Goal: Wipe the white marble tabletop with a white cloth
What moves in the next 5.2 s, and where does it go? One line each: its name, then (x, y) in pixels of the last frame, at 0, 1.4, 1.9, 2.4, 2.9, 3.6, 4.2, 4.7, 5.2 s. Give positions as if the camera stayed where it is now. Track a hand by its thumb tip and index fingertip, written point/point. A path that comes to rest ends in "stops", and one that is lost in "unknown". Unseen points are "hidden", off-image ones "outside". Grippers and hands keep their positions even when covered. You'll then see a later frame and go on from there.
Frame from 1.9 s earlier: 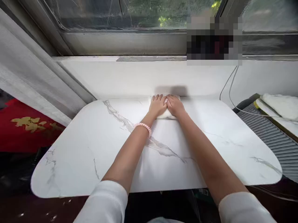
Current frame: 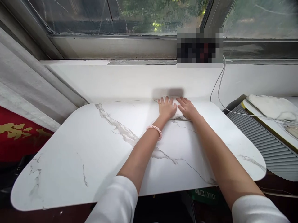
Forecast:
folded white cloth: (176, 110) (202, 131) (202, 110) (218, 136) (188, 167) (155, 112) (150, 130) (131, 171) (127, 115)
left hand: (174, 103)/(171, 98) (203, 127)/(197, 116) (204, 106)/(197, 100) (222, 134)/(213, 121) (192, 167)/(184, 145) (152, 107)/(152, 102) (149, 126)/(148, 116) (127, 169)/(130, 149) (123, 110)/(125, 104)
right hand: (178, 105)/(175, 99) (202, 123)/(200, 115) (205, 104)/(204, 99) (221, 130)/(221, 122) (192, 159)/(194, 142) (156, 106)/(160, 100) (152, 124)/(153, 114) (131, 166)/(133, 146) (128, 109)/(128, 103)

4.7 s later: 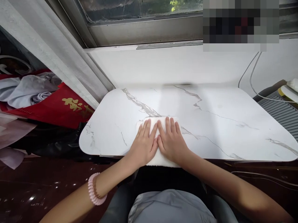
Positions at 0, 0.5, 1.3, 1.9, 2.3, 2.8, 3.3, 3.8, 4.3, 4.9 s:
folded white cloth: (158, 141) (149, 99) (129, 133) (107, 120) (130, 97) (145, 109) (168, 141) (174, 100) (177, 100) (197, 143)
left hand: (155, 138)/(156, 125) (147, 93)/(148, 88) (126, 127)/(128, 116) (103, 115)/(107, 109) (127, 93)/(129, 88) (143, 104)/(143, 97) (167, 137)/(165, 124) (173, 95)/(173, 90) (175, 95)/(174, 89) (200, 141)/(195, 125)
right hand: (157, 137)/(158, 122) (151, 93)/(150, 88) (127, 128)/(130, 115) (103, 117)/(108, 107) (129, 93)/(130, 87) (146, 104)/(145, 96) (168, 138)/(166, 124) (175, 96)/(174, 90) (178, 95)/(177, 89) (200, 140)/(196, 126)

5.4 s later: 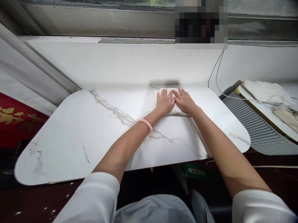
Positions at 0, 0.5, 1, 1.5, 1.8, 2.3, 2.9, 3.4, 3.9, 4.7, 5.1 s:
folded white cloth: (174, 102) (175, 96) (200, 145) (202, 112) (200, 97) (204, 97) (217, 135) (197, 130) (181, 100) (175, 107) (170, 149)
left hand: (173, 97)/(171, 91) (174, 91)/(173, 86) (204, 144)/(199, 127) (204, 109)/(199, 100) (201, 93)/(198, 87) (205, 93)/(203, 87) (218, 133)/(213, 119) (197, 123)/(194, 115) (181, 93)/(182, 89) (174, 100)/(174, 94) (169, 143)/(170, 129)
right hand: (175, 97)/(173, 91) (176, 90)/(175, 86) (202, 141)/(200, 126) (203, 104)/(199, 99) (201, 90)/(199, 86) (207, 90)/(204, 86) (218, 127)/(215, 117) (197, 122)/(196, 112) (184, 94)/(184, 89) (177, 100)/(177, 92) (172, 140)/(174, 125)

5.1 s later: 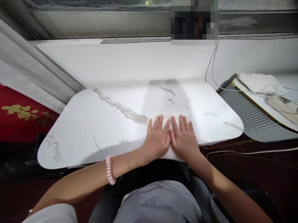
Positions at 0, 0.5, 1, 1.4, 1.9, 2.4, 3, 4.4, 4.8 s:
folded white cloth: (170, 137) (151, 112) (147, 94) (145, 105) (133, 139) (121, 101) (123, 96) (88, 103) (96, 95)
left hand: (169, 132)/(170, 120) (148, 106)/(149, 99) (144, 88)/(145, 84) (142, 101)/(142, 94) (129, 137)/(131, 124) (118, 97)/(120, 92) (119, 92)/(122, 87) (84, 100)/(89, 94) (94, 91)/(98, 87)
right hand: (171, 129)/(173, 117) (152, 104)/(152, 97) (149, 87)/(147, 84) (146, 100)/(146, 93) (132, 135)/(133, 122) (122, 96)/(122, 91) (123, 92)/(124, 86) (85, 100)/(88, 93) (96, 91)/(97, 86)

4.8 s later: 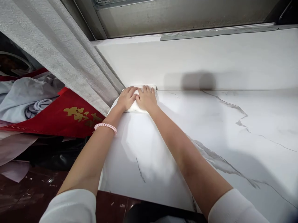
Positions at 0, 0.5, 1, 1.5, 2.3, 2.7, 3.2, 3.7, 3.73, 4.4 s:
folded white cloth: (136, 99) (152, 121) (191, 170) (194, 108) (225, 152) (245, 172) (236, 110) (242, 108) (243, 111) (274, 154)
left hand: (135, 95)/(138, 90) (149, 116)/(149, 108) (191, 164)/(186, 144) (192, 102)/(192, 95) (226, 146)/(220, 129) (248, 166)/(237, 143) (242, 104)/(237, 96) (246, 102)/(239, 93) (248, 104)/(240, 95) (284, 151)/(270, 132)
right hand: (138, 96)/(139, 89) (154, 118)/(152, 108) (194, 166)/(188, 144) (198, 103)/(193, 96) (231, 147)/(222, 129) (253, 167)/(238, 143) (245, 104)/(234, 95) (248, 103)/(241, 93) (249, 105)/(242, 95) (285, 152)/(272, 132)

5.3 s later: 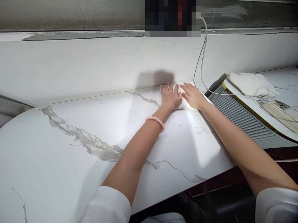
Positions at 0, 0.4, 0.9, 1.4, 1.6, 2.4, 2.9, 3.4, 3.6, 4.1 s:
folded white cloth: (181, 97) (193, 125) (209, 144) (199, 107) (193, 99) (180, 132) (160, 162) (151, 111) (146, 102) (137, 122)
left hand: (180, 93)/(177, 85) (193, 121)/(190, 109) (208, 140)/(201, 123) (199, 104)/(191, 94) (192, 95)/(186, 87) (180, 130)/(175, 114) (158, 155)/(154, 135) (148, 103)/(145, 95) (144, 96)/(141, 89) (133, 115)/(132, 104)
right hand: (182, 93)/(180, 86) (195, 122)/(192, 109) (210, 139)/(204, 124) (199, 104)/(198, 94) (194, 96)/(193, 87) (182, 130)/(182, 115) (161, 160)/(162, 136) (151, 108)/(152, 96) (147, 99)/(147, 90) (136, 120)/(137, 106)

